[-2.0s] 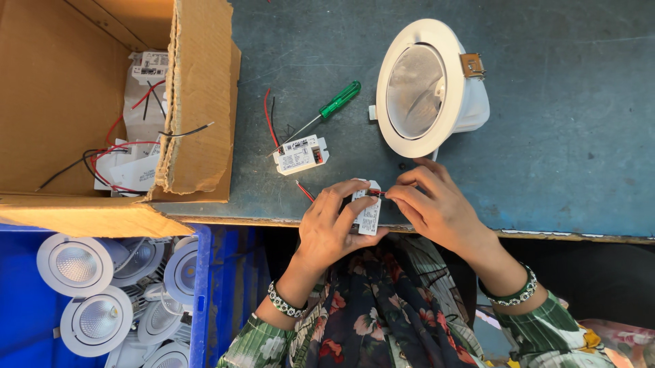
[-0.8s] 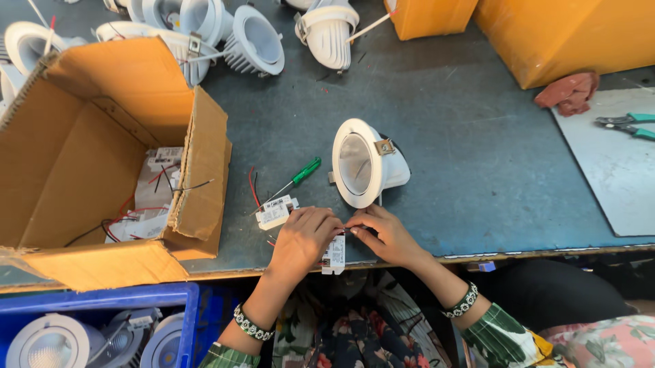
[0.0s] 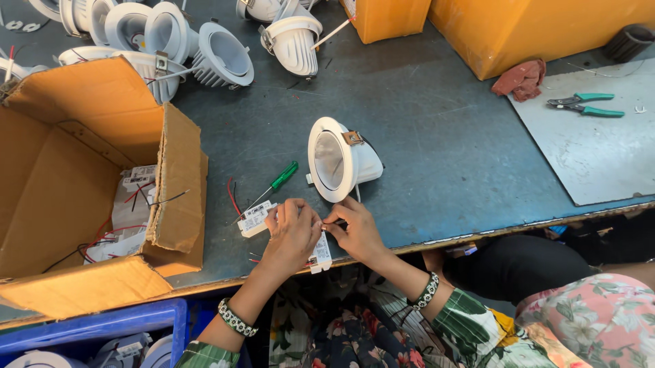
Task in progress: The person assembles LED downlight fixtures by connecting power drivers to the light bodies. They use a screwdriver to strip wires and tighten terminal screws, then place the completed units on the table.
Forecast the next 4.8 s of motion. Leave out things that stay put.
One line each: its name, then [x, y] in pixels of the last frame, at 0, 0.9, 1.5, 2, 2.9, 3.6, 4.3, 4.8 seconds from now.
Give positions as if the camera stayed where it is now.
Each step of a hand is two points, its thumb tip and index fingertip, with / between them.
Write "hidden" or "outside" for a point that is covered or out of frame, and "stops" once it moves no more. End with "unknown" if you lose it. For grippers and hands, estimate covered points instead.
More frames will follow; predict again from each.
left hand: [319, 226]/[315, 217] [318, 223]/[311, 224] [312, 225]/[308, 220] [315, 226]/[311, 225] [328, 265]/[305, 225] [330, 265]/[308, 227] stops
right hand: [325, 226]/[329, 220] [327, 227]/[330, 222] [326, 226]/[327, 221] [326, 227]/[328, 222] [338, 235]/[335, 232] [337, 234]/[342, 229] [332, 233]/[335, 227] [338, 233]/[331, 230]

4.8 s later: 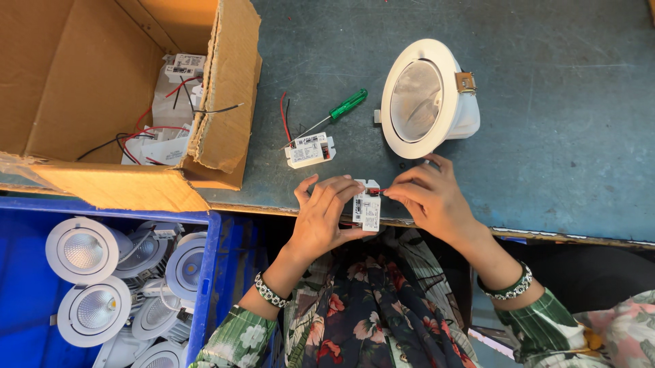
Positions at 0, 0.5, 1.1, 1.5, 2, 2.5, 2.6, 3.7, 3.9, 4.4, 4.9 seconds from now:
white finned LED downlight: [428, 99] [428, 99] [428, 99] [428, 99] [428, 99] [428, 99] [428, 99] [428, 99] [432, 92] [438, 74] [437, 77]
green-handled screwdriver: [333, 116] [333, 116] [343, 108] [316, 144] [331, 165] [334, 170] [335, 171] [361, 211] [359, 213] [361, 218] [365, 222]
left hand: [374, 230]/[358, 186] [376, 237]/[359, 184] [348, 119]/[339, 106] [338, 149]/[327, 135] [345, 169]/[337, 155] [350, 173]/[342, 158] [351, 174]/[343, 158] [360, 212]/[375, 174] [365, 214]/[375, 173] [366, 208]/[373, 181] [365, 208]/[374, 180]

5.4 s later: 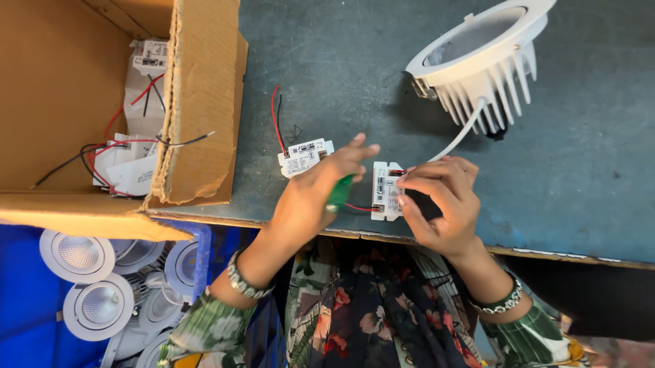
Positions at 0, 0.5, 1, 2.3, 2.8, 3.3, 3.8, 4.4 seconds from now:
white finned LED downlight: [481, 63] [453, 93] [469, 96] [513, 142] [563, 36] outside outside outside
white LED driver with red and black wires: [387, 191] [376, 206] [376, 206] hidden [450, 199] [595, 70] [640, 28] [640, 28]
green-handled screwdriver: [343, 186] [322, 146] [330, 143] stops
left hand: [349, 181]/[356, 170] [376, 199]/[376, 170] [441, 96]/[395, 51] [426, 228]/[435, 176] [324, 199]/[303, 161] [333, 190]/[311, 153] [337, 192]/[309, 150] [340, 188]/[315, 148]
right hand: [402, 195]/[405, 184] [425, 193]/[426, 188] [493, 154]/[484, 149] [508, 172]/[534, 145] [573, 64]/[629, 3] outside outside outside

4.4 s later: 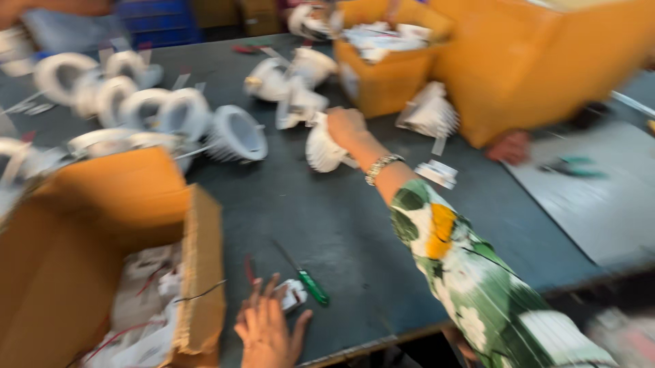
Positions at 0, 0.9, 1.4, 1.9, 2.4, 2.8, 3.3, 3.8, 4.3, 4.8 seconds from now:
white finned LED downlight: [327, 143] [381, 200] [373, 199] [361, 208] [355, 214] [362, 230] [360, 224] [352, 217] stops
left hand: [308, 314]/[281, 284] [297, 312]/[276, 286] [301, 316]/[278, 287] [312, 292]/[299, 275] [310, 280]/[305, 276] [328, 284]/[325, 279] [325, 293]/[323, 292] [305, 306]/[308, 302] [325, 310]/[323, 307] [317, 302]/[324, 309]
right hand: [333, 122]/[331, 119] [329, 232]/[325, 210] [325, 251]/[321, 244] [324, 262]/[321, 251] [322, 273]/[320, 263] [345, 294]/[343, 280] [339, 294]/[342, 288] [339, 299]/[342, 296] [340, 310]/[342, 306] [337, 302]/[340, 301]

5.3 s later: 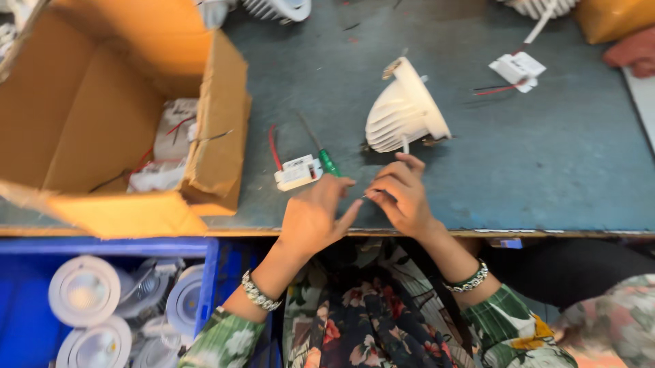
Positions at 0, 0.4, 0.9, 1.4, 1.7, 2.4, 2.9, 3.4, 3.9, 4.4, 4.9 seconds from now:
white finned LED downlight: [406, 109] [406, 109] [406, 109] [406, 109] [406, 109] [406, 109] [406, 109] [406, 109] [397, 110] [395, 107] [392, 110]
left hand: [356, 200]/[347, 185] [357, 202]/[355, 193] [355, 196]/[351, 193] [341, 194]/[342, 200] [353, 209]/[346, 197] [358, 211]/[350, 196] [354, 202]/[350, 194] [353, 203]/[350, 196] [349, 203]/[347, 193] [351, 202]/[343, 198] [340, 208]/[337, 193]
right hand: [367, 194]/[371, 192] [364, 190]/[368, 192] [363, 193]/[365, 194] [360, 193]/[362, 194] [360, 195]/[361, 194] [361, 196]/[360, 193] [358, 199]/[360, 193] [360, 194]/[361, 191] [361, 195]/[357, 187] [358, 200]/[356, 197] [354, 200]/[354, 196]

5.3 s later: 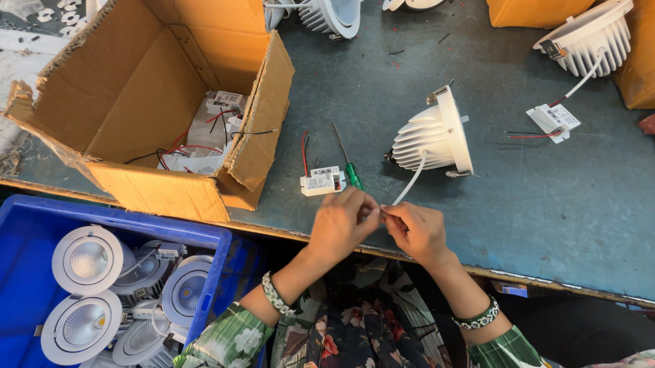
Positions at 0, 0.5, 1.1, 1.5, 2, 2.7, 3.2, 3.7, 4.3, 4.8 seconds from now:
left hand: [378, 213]/[370, 209] [372, 215]/[370, 204] [364, 213]/[359, 211] [374, 215]/[371, 209] [363, 205]/[360, 209] [374, 210]/[370, 206] [372, 216]/[366, 207] [373, 200]/[364, 214] [395, 221]/[386, 207] [383, 210]/[380, 205]
right hand: [383, 213]/[384, 209] [384, 210]/[385, 205] [383, 215]/[384, 208] [383, 213]/[386, 208] [384, 214]/[385, 208] [389, 208]/[386, 204] [387, 208]/[388, 204] [387, 208]/[388, 205] [394, 205]/[393, 202] [385, 207]/[391, 202]

